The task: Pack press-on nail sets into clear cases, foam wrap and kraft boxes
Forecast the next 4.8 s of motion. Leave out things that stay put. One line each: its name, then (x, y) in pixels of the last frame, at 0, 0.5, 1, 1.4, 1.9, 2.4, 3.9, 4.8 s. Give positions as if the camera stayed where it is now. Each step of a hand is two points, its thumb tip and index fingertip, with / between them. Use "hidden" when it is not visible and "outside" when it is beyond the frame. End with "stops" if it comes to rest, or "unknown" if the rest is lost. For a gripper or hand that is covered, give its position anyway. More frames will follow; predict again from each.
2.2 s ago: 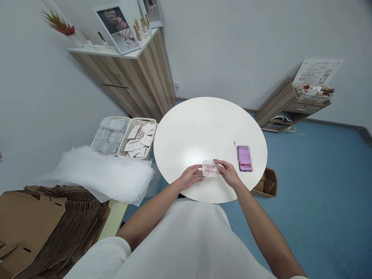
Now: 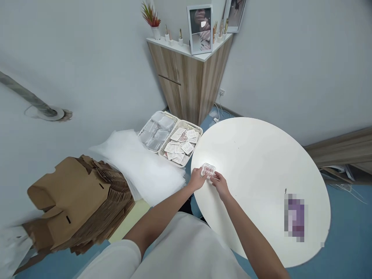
clear case with press-on nails: (208, 171) (205, 157) stops
white foam wrap sheet: hidden hidden hidden hidden hidden (143, 162) (143, 164) (220, 191)
left hand: (207, 175)/(204, 169) (203, 165)/(201, 156) (202, 166)/(200, 155) (201, 172)/(197, 161) (179, 196)/(179, 188) (156, 188)/(151, 178) (147, 175)/(132, 170) (210, 186)/(205, 172)
right hand: (212, 178)/(214, 172) (206, 162)/(210, 158) (206, 163)/(212, 158) (208, 170)/(214, 164) (193, 186)/(192, 180) (157, 184)/(157, 175) (153, 159)/(154, 156) (245, 208)/(242, 200)

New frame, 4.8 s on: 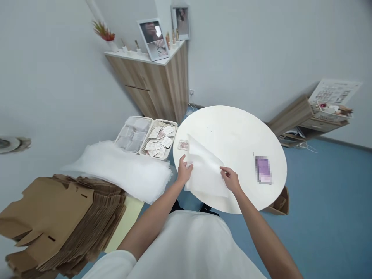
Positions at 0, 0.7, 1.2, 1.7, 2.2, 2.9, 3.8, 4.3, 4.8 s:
clear case with press-on nails: (184, 146) (184, 146) (184, 146) (184, 146) (184, 146) (184, 145) (226, 176) (225, 182) (225, 182)
white foam wrap sheet: (205, 170) (223, 172) (223, 172) (223, 171) (225, 171) (225, 171) (225, 171) (225, 171) (222, 173)
left hand: (192, 165)/(185, 155) (213, 179)/(215, 170) (214, 186)/(216, 175) (214, 186)/(216, 175) (188, 160)/(184, 152) (179, 153)/(178, 145) (218, 185)/(219, 175) (217, 191)/(219, 181) (215, 200)/(215, 192)
right hand: (222, 172)/(220, 168) (238, 187)/(235, 180) (237, 192)/(235, 185) (237, 191)/(235, 186) (204, 163)/(203, 159) (189, 153)/(189, 145) (237, 189)/(232, 178) (234, 195)/(228, 184) (232, 200)/(230, 200)

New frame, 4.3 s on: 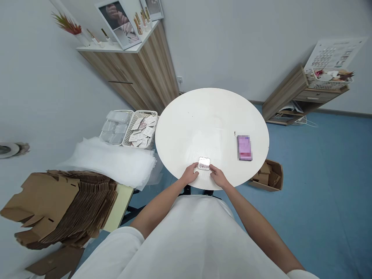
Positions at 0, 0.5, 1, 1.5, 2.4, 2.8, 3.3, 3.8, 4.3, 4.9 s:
left hand: (196, 173)/(199, 163) (194, 180)/(195, 174) (192, 173)/(192, 174) (190, 166)/(192, 167) (192, 168)/(196, 170) (199, 172)/(202, 167) (199, 179)/(201, 173) (199, 168)/(201, 166) (196, 162)/(195, 160) (196, 167)/(199, 158)
right hand: (212, 175)/(208, 165) (212, 179)/(210, 179) (210, 180)/(211, 176) (217, 170)/(216, 172) (213, 170)/(209, 169) (209, 173)/(207, 167) (208, 180)/(207, 176) (210, 166)/(210, 167) (212, 162)/(211, 160) (209, 170)/(209, 164)

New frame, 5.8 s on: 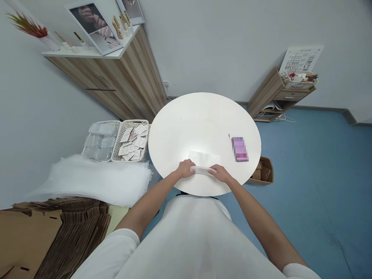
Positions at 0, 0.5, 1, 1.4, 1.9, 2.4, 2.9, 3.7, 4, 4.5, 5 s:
white foam wrap sheet: (203, 164) (203, 165) (204, 166) (203, 165) (199, 160) (197, 163) (197, 163) (197, 164) (198, 164) (198, 165) (198, 172)
left hand: (195, 171)/(196, 168) (189, 166)/(190, 159) (197, 179)/(205, 169) (198, 180)/(204, 169) (198, 179)/(204, 170) (188, 170)/(182, 164) (193, 168)/(190, 164) (196, 173)/(198, 168) (194, 178)/(198, 169) (194, 178)/(199, 169) (194, 175)/(196, 173)
right hand: (209, 171)/(209, 170) (217, 168)/(220, 162) unknown

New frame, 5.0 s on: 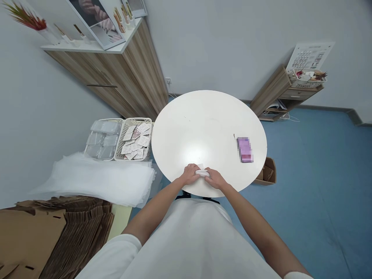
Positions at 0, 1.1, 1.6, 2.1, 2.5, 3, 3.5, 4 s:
white foam wrap sheet: (202, 172) (202, 167) (194, 160) (164, 143) (162, 140) stops
left hand: (199, 175)/(201, 173) (196, 167)/(192, 168) (188, 163)/(188, 162) (162, 151)/(159, 146) (160, 150)/(157, 143) (160, 152)/(156, 146) (164, 170)/(164, 165) (154, 193)/(154, 188)
right hand: (206, 178)/(204, 175) (212, 170)/(211, 169) (199, 162)/(199, 159) (168, 146)/(169, 142) (165, 143)/(166, 139) (173, 148)/(177, 143) (182, 165)/(182, 162) (163, 178)/(164, 178)

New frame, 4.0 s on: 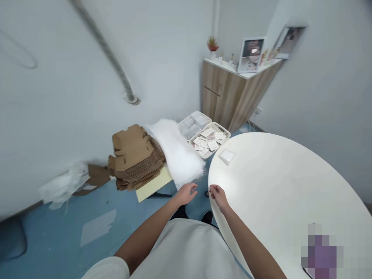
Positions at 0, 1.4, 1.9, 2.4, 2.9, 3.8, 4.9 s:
flat kraft box blank: (131, 148) (130, 146) (138, 140) (165, 142) (238, 194) (262, 212) (258, 209)
left hand: (198, 192)/(199, 188) (133, 163)/(132, 159) (124, 159)/(113, 150) (143, 150)/(140, 141) (213, 183)/(217, 176) (238, 208)/(245, 197) (240, 217)/(251, 214)
right hand: (211, 188)/(209, 188) (151, 142)/(152, 142) (158, 135)/(161, 134) (185, 152)/(188, 151) (260, 234)/(264, 227) (275, 254)/(286, 252) (283, 218)/(278, 210)

